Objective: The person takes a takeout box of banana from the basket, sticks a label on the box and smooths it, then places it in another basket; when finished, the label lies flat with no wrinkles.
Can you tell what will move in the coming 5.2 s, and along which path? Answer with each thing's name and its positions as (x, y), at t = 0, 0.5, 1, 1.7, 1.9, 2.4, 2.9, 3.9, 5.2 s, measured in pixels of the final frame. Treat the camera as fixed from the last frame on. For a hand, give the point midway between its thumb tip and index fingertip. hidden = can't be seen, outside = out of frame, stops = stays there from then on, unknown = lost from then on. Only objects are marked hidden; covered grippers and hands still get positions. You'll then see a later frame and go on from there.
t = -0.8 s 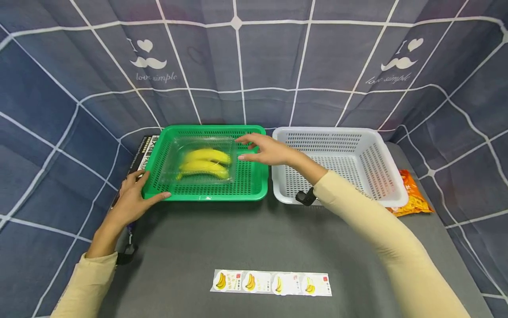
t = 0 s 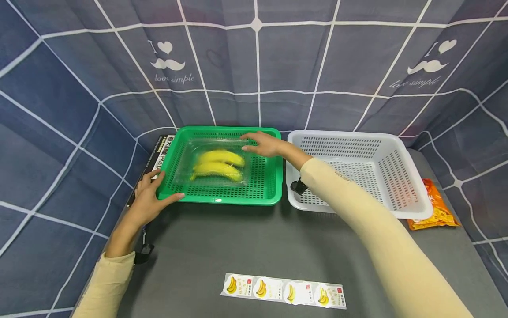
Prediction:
clear plastic takeout box of bananas: (214, 163) (214, 163) (214, 163) (219, 166) (219, 166) (223, 162) (235, 155) (264, 161) (278, 228)
right hand: (238, 143) (234, 149) (234, 151) (238, 151) (238, 150) (243, 146) (260, 138) (303, 146) (320, 211)

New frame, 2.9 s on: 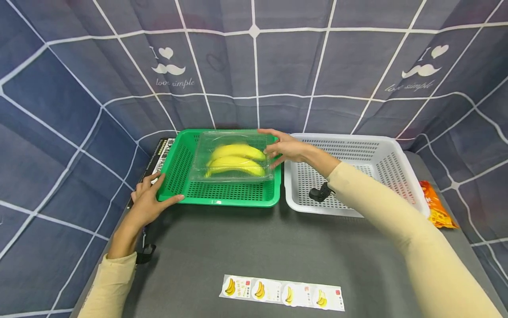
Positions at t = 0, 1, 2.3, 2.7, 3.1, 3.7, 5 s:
clear plastic takeout box of bananas: (233, 157) (263, 163) (276, 229) (277, 256) (279, 252) (284, 245) (289, 245)
right hand: (258, 140) (300, 148) (317, 211) (315, 235) (314, 239) (315, 233) (318, 232)

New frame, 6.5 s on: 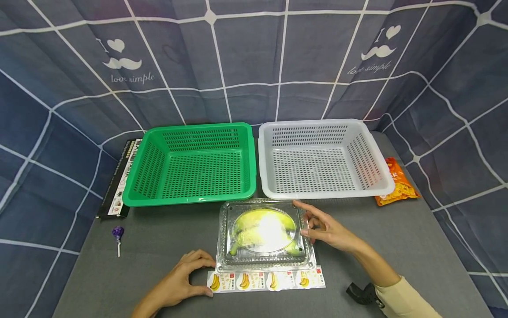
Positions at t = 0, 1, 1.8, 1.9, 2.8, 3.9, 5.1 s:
strip of banana labels on backing paper: (265, 281) (259, 283) (255, 287) (255, 288) (260, 255) (278, 234) (292, 199)
single banana label sticker: (279, 280) (274, 280) (270, 283) (270, 284) hidden hidden (299, 211)
left hand: (213, 284) (212, 298) (213, 304) (213, 305) (212, 251) (229, 220) (230, 176)
right hand: (298, 219) (299, 219) (299, 219) (300, 220) (301, 220) (290, 229) (284, 190)

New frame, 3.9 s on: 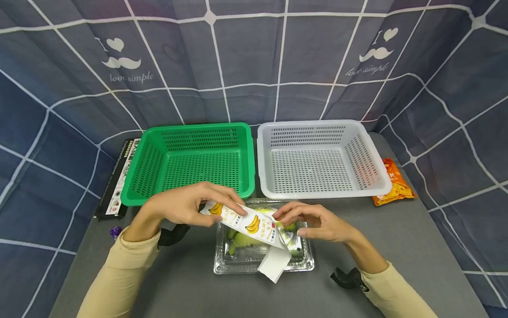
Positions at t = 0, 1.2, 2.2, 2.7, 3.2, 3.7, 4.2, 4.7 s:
strip of banana labels on backing paper: (276, 234) (290, 199) (283, 179) (286, 178) (280, 178) stops
single banana label sticker: hidden (297, 211) (288, 190) (289, 188) (282, 187) stops
left hand: (228, 220) (229, 176) (269, 198) (275, 192) (270, 185) (270, 190) stops
right hand: (288, 229) (283, 190) (287, 182) (288, 179) (282, 181) stops

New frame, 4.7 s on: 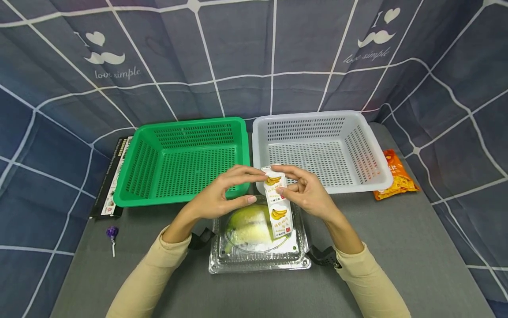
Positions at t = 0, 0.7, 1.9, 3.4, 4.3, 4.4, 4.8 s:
single banana label sticker: (275, 187) (252, 191) (257, 223) (256, 224) (256, 224) (256, 224) (254, 229)
left hand: (258, 191) (231, 197) (245, 236) (249, 239) (248, 239) (247, 237) (240, 218)
right hand: (274, 180) (283, 179) (284, 183) (283, 184) (284, 181) (284, 181) (281, 189)

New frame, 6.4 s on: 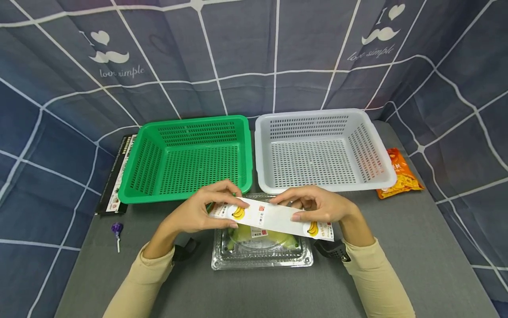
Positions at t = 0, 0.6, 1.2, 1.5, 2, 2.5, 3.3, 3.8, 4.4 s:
strip of banana labels on backing paper: (266, 216) (251, 227) (238, 260) (233, 279) (224, 282) stops
left hand: (238, 220) (219, 233) (209, 262) (203, 282) (197, 293) (203, 285) (205, 235) (220, 230) (219, 231)
right hand: (282, 211) (280, 217) (285, 223) (290, 225) (290, 230) (289, 230) (289, 232) (290, 230) (354, 180)

